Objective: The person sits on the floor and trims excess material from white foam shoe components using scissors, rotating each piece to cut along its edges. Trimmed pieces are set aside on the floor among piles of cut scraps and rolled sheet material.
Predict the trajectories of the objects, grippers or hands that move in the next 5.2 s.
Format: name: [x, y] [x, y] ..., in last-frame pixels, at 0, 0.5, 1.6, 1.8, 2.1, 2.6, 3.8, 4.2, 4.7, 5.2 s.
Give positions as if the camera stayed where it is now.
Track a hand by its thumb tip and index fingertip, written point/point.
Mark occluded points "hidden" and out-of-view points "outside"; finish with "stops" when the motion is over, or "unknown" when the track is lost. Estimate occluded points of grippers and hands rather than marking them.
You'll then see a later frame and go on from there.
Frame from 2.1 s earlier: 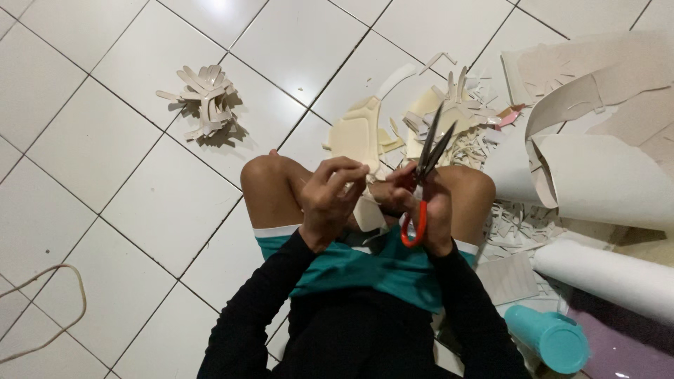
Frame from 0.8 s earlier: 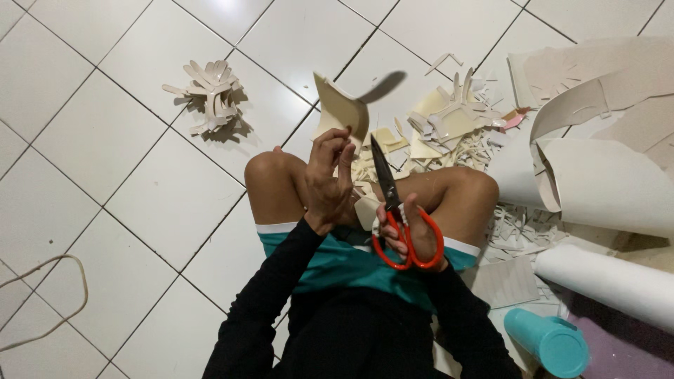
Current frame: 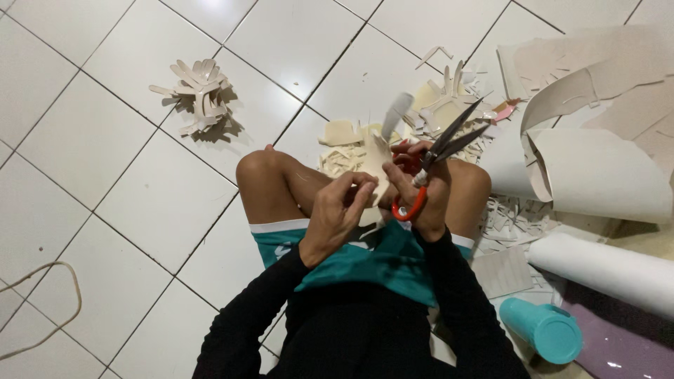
red-handled scissors: [424, 169] [414, 175] [407, 204] [423, 188] [388, 192] [375, 203] [377, 200] [378, 202] [375, 206] [371, 203]
white foam-backed shoe strap piece: [378, 160] [377, 172] [363, 185] [366, 165] [348, 143] [299, 132] [305, 109] [316, 116] [327, 119] [348, 117]
left hand: [370, 185]/[371, 180] [383, 160]/[377, 152] [357, 160]/[358, 153] [341, 154]/[336, 147] [362, 158]/[369, 168] [327, 141]/[332, 140] [324, 141]/[329, 138] [330, 152]/[333, 142] [314, 131]/[310, 107] [324, 142]/[320, 114]
right hand: [390, 168]/[409, 154] [386, 169]/[400, 159] [399, 213]/[392, 211] [396, 189]/[404, 177] [376, 183]/[392, 167] [380, 208]/[366, 219] [383, 204]/[368, 211] [380, 207]/[370, 217] [378, 216]/[367, 222] [370, 210]/[362, 217]

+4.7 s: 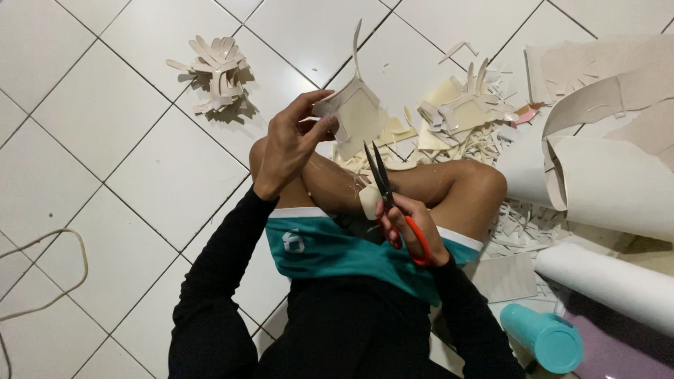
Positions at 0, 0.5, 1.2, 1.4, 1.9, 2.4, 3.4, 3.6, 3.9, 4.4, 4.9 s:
red-handled scissors: [389, 201] [385, 198] [383, 198] [378, 198] [384, 187] [381, 191] [381, 195] [380, 197] [388, 181] [389, 181] [386, 195]
white foam-backed shoe strap piece: [349, 108] [371, 108] [373, 116] [366, 114] [372, 124] [359, 121] [355, 130] [350, 132] [379, 158] [348, 154] [327, 156]
left hand: [334, 119]/[332, 94] [344, 131]/[343, 102] [346, 140]/[350, 111] [338, 133]/[343, 119] [361, 160]/[359, 147] [361, 153]/[353, 122] [348, 141]/[345, 116] [337, 125]/[337, 109] [361, 151]/[361, 144] [343, 131]/[344, 123] [342, 132]/[335, 133]
right hand: [392, 211]/[378, 216] [385, 204]/[374, 210] [381, 203]/[377, 217] [375, 205]/[369, 213] [384, 191]/[368, 199] [385, 197]/[370, 206] [383, 200]/[376, 218] [382, 204]/[373, 216] [389, 191]/[370, 193] [387, 192]/[380, 203] [386, 203]/[377, 209]

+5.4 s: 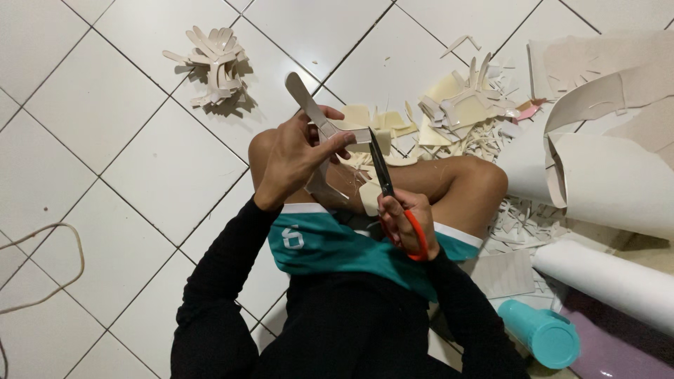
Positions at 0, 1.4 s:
white foam-backed shoe strap piece: [327, 142] [345, 157]
left hand: [349, 137]/[339, 120] [346, 155]/[342, 135]

